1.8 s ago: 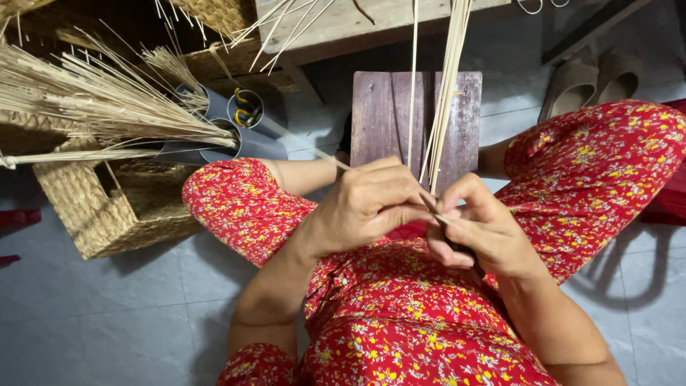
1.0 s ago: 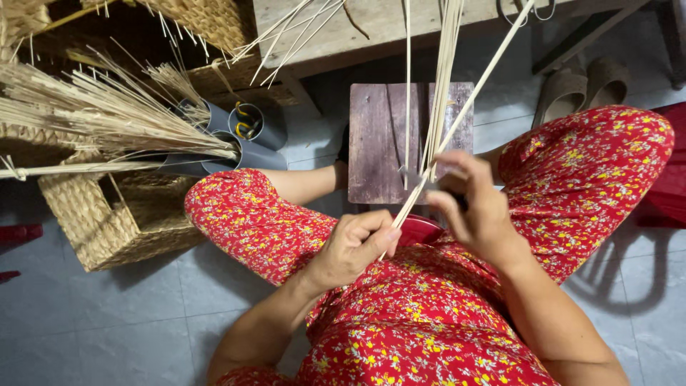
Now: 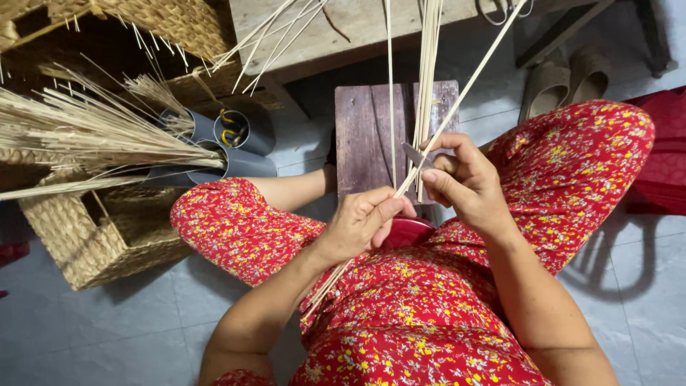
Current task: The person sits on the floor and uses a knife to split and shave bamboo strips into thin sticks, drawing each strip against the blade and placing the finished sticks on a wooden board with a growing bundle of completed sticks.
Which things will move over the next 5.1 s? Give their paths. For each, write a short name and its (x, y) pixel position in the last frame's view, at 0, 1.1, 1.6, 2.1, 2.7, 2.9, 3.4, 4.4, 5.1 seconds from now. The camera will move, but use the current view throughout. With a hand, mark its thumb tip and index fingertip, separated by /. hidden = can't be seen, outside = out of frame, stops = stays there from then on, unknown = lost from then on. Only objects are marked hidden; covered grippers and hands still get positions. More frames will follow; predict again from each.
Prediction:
small knife with dark handle: (434, 169) (449, 170) (405, 153) (405, 131) (405, 130) (403, 126) (431, 130) hidden (470, 231)
long pale bamboo strip: (422, 159) (350, 111) (376, 100) (356, 98) (357, 88) (355, 89) (363, 75) stops
long pale bamboo strip: (390, 66) (390, 66) (390, 66) (390, 66) (390, 69) (390, 68) (411, 56) (386, 228) (359, 180)
thin bamboo sliver: hidden hidden hidden (376, 106) (373, 76) stops
left hand: (399, 201)/(409, 216) (360, 160)/(365, 146) (382, 151)/(380, 146) (361, 141)/(362, 130) (361, 140)/(359, 129) (360, 141)/(359, 129) (371, 124)/(368, 115) (442, 263)/(465, 262) (439, 190)/(442, 180)
right hand: (428, 174)/(428, 148) (430, 135)/(423, 134) (380, 131)/(380, 136) (384, 118)/(387, 125) (392, 117)/(401, 111) (388, 123)/(395, 124) (410, 124)/(409, 122) (401, 194)/(392, 206) (480, 227)/(462, 182)

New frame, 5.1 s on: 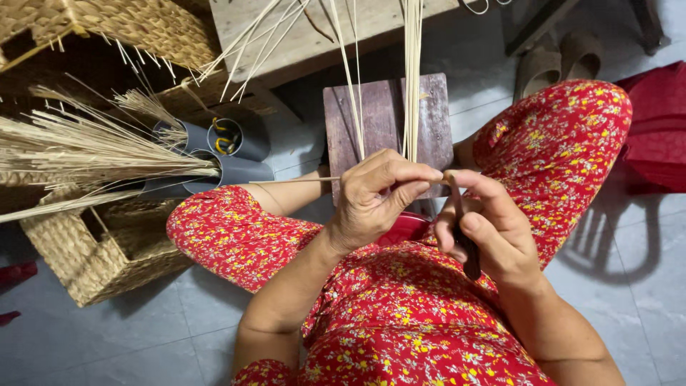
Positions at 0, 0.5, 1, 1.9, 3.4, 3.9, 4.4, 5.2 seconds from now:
small knife with dark handle: (462, 223) (466, 238) (468, 245) (467, 245) (462, 243) (468, 250) (464, 250) (458, 238)
long pale bamboo strip: (332, 179) (340, 176) (339, 177) (339, 178) (340, 182) (350, 187) (341, 185) (332, 186)
left hand: (428, 184)/(430, 174) (429, 196)/(427, 189) (431, 202)/(429, 196) (432, 202)/(428, 196) (433, 207)/(427, 205) (439, 219)/(435, 216) (435, 219)/(431, 214) (418, 210)/(416, 207)
right hand: (472, 218)/(452, 174) (478, 218)/(445, 194) (478, 224)/(449, 202) (477, 226)/(451, 208) (471, 226)/(456, 213) (480, 235)/(458, 223) (474, 233)/(455, 221) (464, 222)/(445, 213)

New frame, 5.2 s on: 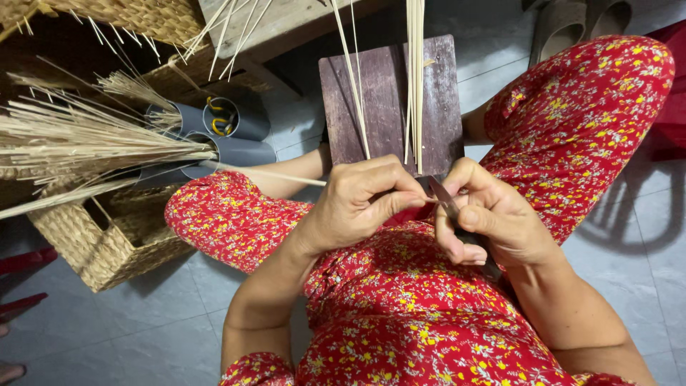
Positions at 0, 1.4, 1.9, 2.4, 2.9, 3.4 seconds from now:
small knife with dark handle: (463, 225) hidden hidden hidden (603, 118) hidden
long pale bamboo strip: (319, 183) (353, 230) (360, 237) (364, 281) (375, 198) (418, 191)
left hand: (420, 197)/(418, 194) (422, 362)/(439, 370) (392, 374)/(426, 354) (397, 330)/(401, 304) (366, 204)/(360, 199) (389, 197)/(385, 192)

